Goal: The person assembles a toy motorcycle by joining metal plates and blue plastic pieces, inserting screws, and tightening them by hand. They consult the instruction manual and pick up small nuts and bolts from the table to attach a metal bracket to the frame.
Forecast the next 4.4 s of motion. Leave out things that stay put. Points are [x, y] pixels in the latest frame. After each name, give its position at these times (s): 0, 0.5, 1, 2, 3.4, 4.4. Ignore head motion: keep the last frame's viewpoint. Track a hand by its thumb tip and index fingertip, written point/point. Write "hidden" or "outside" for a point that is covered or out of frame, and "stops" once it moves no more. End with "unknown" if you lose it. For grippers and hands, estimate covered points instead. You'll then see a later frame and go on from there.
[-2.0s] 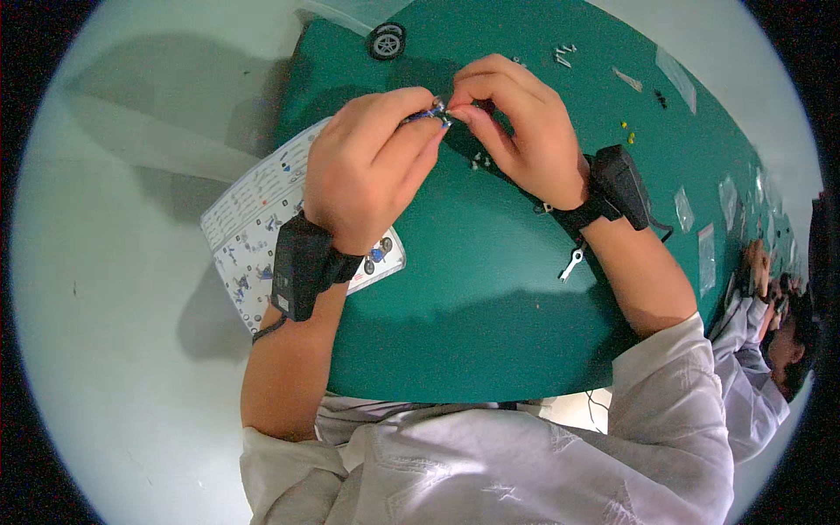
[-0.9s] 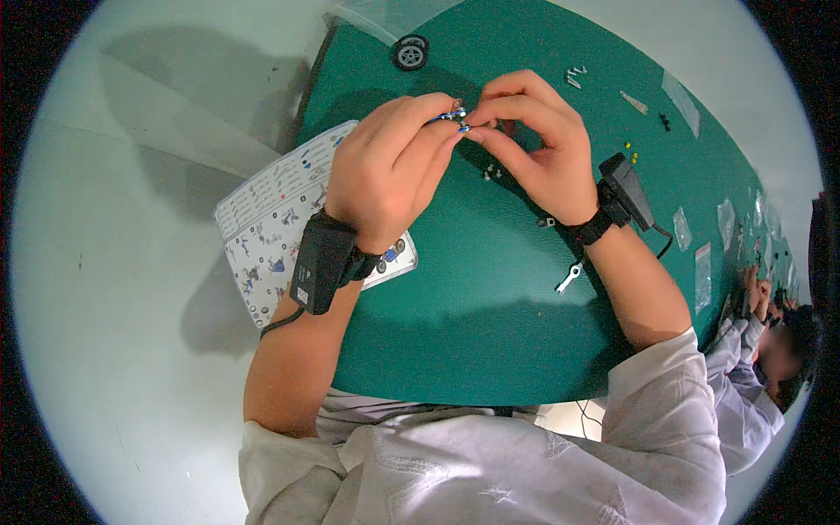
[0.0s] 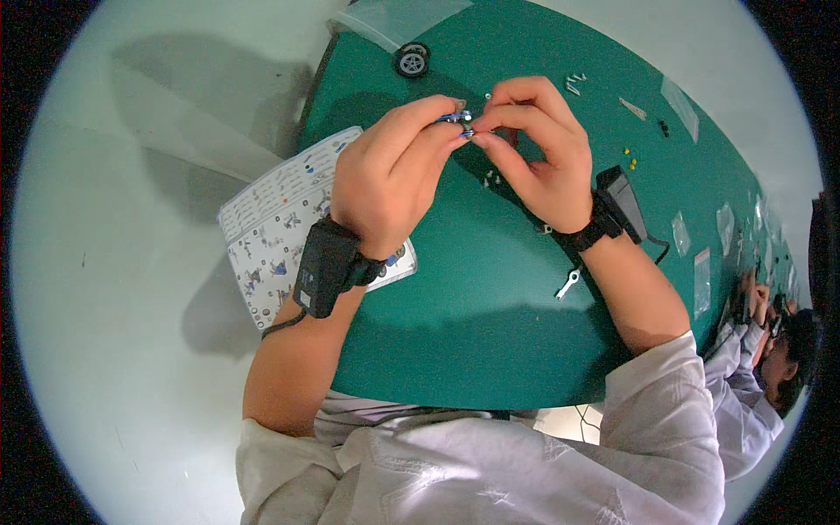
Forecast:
blue and silver toy motorcycle frame: [458, 121] [459, 119] [464, 122] [467, 126] [465, 126] [411, 97]
left hand: [448, 138]/[452, 126] [448, 138]/[452, 124] [451, 142]/[455, 128] [454, 146]/[459, 126] [447, 142]/[452, 121] [411, 109]/[411, 98]
right hand: [478, 142]/[480, 123] [478, 137]/[480, 124] [480, 132]/[470, 127] [481, 131]/[466, 133] [486, 135]/[467, 128] [505, 111]/[500, 99]

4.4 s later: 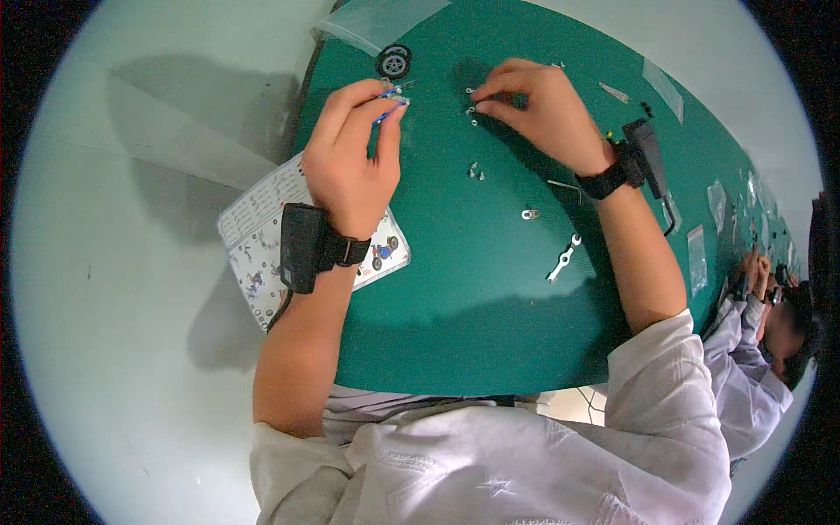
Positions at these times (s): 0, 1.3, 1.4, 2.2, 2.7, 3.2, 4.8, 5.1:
blue and silver toy motorcycle frame: [392, 100] [438, 117] [440, 120] [445, 116] [447, 116] [440, 122] stops
small silver nut: [472, 106] [443, 125] [447, 122] hidden hidden hidden [446, 123] [448, 122]
left hand: [394, 111]/[393, 100] [428, 138]/[432, 126] [427, 141]/[434, 128] [429, 145]/[434, 129] [430, 145]/[432, 124] [429, 142]/[433, 132] [429, 137]/[433, 122] [429, 136]/[436, 121]
right hand: [486, 106]/[480, 95] [453, 130]/[450, 123] [456, 129]/[454, 121] [457, 130]/[464, 73] [456, 133]/[457, 84] [466, 124]/[475, 81] [462, 129]/[466, 92] [462, 130]/[468, 93]

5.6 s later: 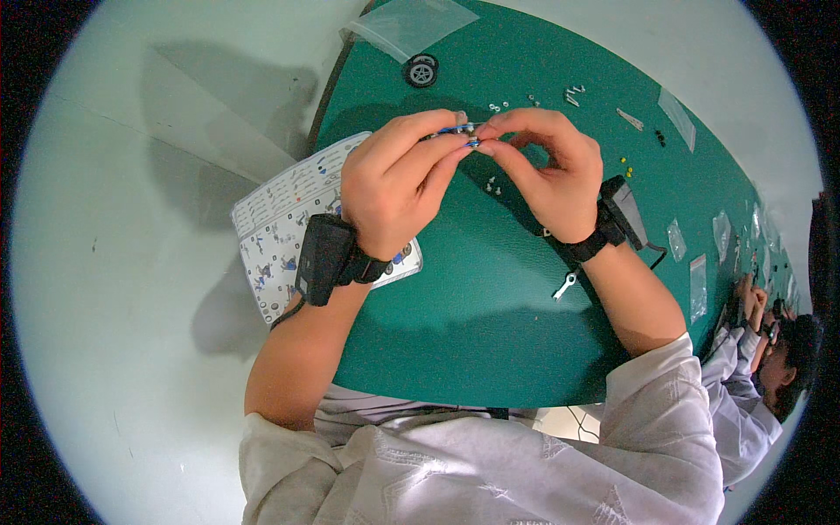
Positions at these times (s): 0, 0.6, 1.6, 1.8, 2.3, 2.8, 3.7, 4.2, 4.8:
blue and silver toy motorcycle frame: [463, 133] [467, 137] [476, 144] [473, 139] stops
left hand: [454, 148]/[460, 134] [459, 156]/[462, 142] [461, 167]/[464, 148] stops
right hand: [487, 144]/[492, 123] [492, 147]/[497, 130] [494, 155]/[502, 138] [486, 152]/[485, 138] [488, 161]/[486, 141] stops

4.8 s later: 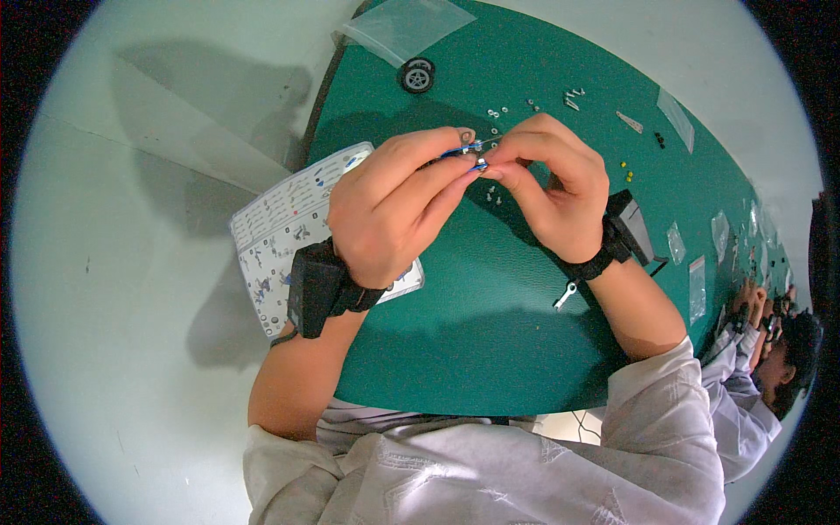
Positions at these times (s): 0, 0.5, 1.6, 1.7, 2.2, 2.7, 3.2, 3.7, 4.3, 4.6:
blue and silver toy motorcycle frame: [470, 151] [472, 150] [469, 152] [468, 152] [470, 153] [469, 152] [469, 153] [467, 154] [480, 184] [500, 190]
left hand: [460, 176]/[464, 156] [460, 175]/[468, 156] [459, 174]/[468, 158] [457, 175]/[466, 158] [459, 175]/[469, 157] [459, 175]/[468, 158] [461, 176]/[468, 158] [456, 175]/[465, 158] [460, 208]/[473, 190] [468, 216]/[468, 198]
right hand: [488, 167]/[491, 155] [485, 166]/[486, 149] [484, 167]/[487, 152] [482, 169]/[485, 154] [485, 169]/[485, 151] [489, 172]/[489, 155] [485, 170]/[485, 154] [487, 169]/[486, 157] [499, 199]/[493, 186] [506, 207]/[499, 189]

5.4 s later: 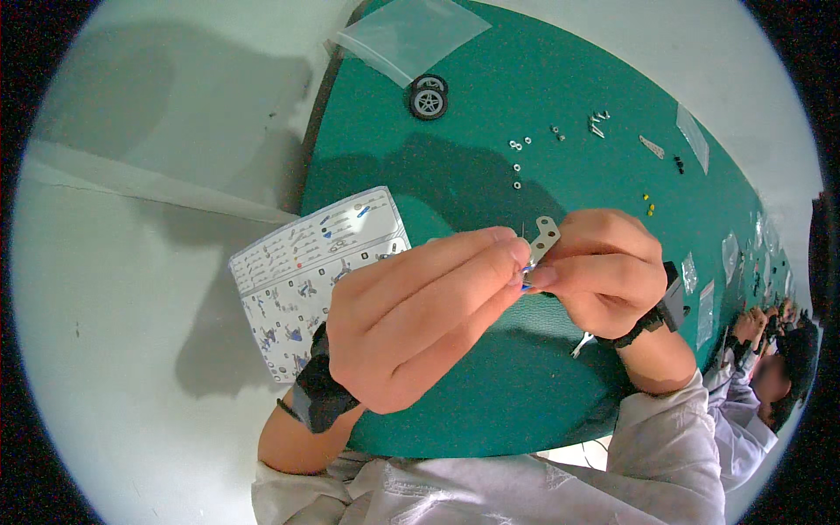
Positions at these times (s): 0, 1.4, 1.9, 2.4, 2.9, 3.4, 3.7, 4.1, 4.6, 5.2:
blue and silver toy motorcycle frame: [530, 260] [449, 200] [393, 171] [384, 172] [371, 160] [297, 154] [225, 184] [125, 222] [59, 245] [358, 168]
instruction manual sheet: [315, 276] [315, 276] [315, 276] [315, 276] [367, 292] [366, 292] [367, 302] [370, 297] [329, 194] [402, 307]
left hand: [496, 288]/[492, 274] [460, 205]/[460, 194] [381, 153]/[396, 151] [364, 153]/[383, 150] [342, 137]/[361, 134] [250, 141]/[280, 124] [166, 179]/[198, 150] [73, 233]/[94, 184] unknown
right hand: [541, 280]/[530, 273] [527, 179]/[509, 176] [534, 161]/[517, 159] [515, 217]/[511, 208] [432, 374]/[410, 310] [443, 361]/[422, 292] [468, 349]/[442, 284] [483, 345]/[468, 331] [532, 210]/[495, 163] [472, 367]/[472, 350]

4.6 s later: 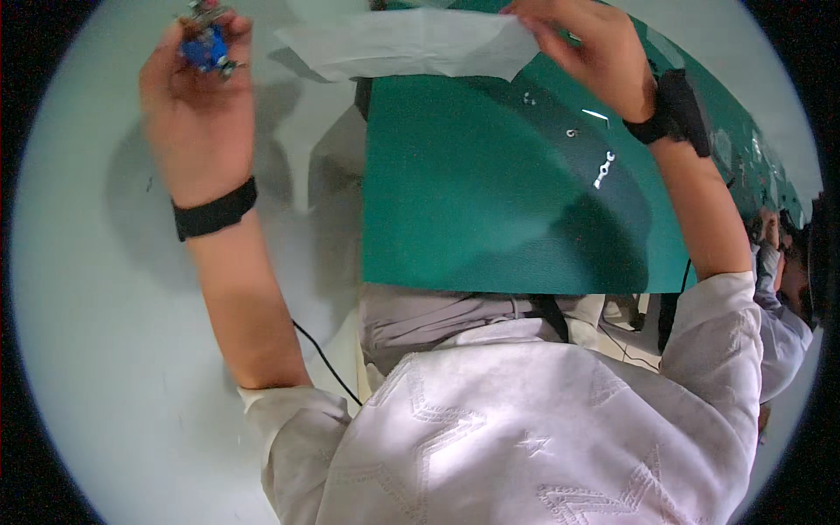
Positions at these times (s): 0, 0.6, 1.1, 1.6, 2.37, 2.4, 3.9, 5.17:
blue and silver toy motorcycle frame: [206, 42] [435, 25] [496, 82] [510, 91] [520, 94] [522, 93] [533, 84] [531, 79]
instruction manual sheet: [413, 46] [459, 143] stops
small silver nut: [524, 67] [524, 67] [521, 71] [525, 75] [534, 83] [535, 83] [539, 81] hidden
left hand: [153, 53]/[187, 17] [439, 32]/[432, 19] [488, 98]/[500, 83] [502, 106]/[508, 93] [509, 109]/[515, 94] [510, 108]/[515, 93] [517, 103]/[529, 82] [515, 97]/[523, 82]
right hand: [529, 20]/[508, 7] [521, 190]/[518, 171] [534, 81]/[531, 73] [533, 92]/[537, 86] [540, 96]/[545, 75] [540, 95]/[546, 72] [553, 100]/[560, 73] [540, 81]/[542, 58]

